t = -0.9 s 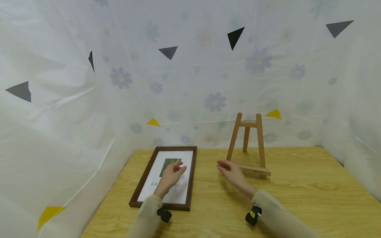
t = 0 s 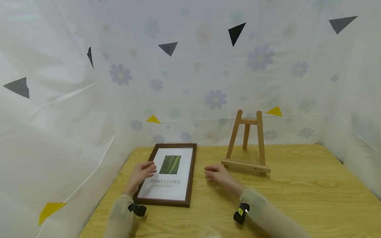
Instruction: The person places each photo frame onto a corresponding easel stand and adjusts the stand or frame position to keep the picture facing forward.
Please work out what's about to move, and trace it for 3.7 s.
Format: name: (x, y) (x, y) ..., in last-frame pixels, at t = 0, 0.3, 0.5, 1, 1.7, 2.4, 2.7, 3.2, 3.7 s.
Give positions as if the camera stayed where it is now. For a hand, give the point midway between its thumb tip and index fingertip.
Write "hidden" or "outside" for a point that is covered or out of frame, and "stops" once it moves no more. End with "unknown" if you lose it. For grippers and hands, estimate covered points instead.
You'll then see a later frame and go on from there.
brown wooden photo frame: (167, 173) (167, 173) (167, 173) (167, 173) (166, 173) (170, 172) (173, 167) (177, 160) (181, 154)
left hand: (157, 164) (150, 166) (143, 165) (140, 172) (142, 179) (146, 181) (147, 179) (150, 177) (156, 175)
right hand: (207, 171) (204, 173) (202, 175) (198, 178) (197, 179) (198, 183) (201, 179) (206, 173) (210, 167)

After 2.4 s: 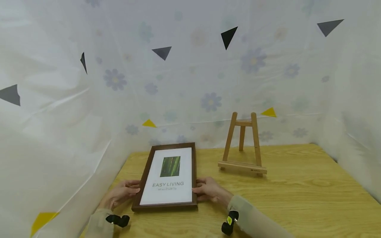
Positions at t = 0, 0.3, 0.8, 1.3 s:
brown wooden photo frame: (167, 175) (170, 171) (174, 163) (178, 158)
left hand: (143, 186) (144, 184) (146, 181) (153, 180)
right hand: (195, 186) (198, 182) (203, 176) (207, 170)

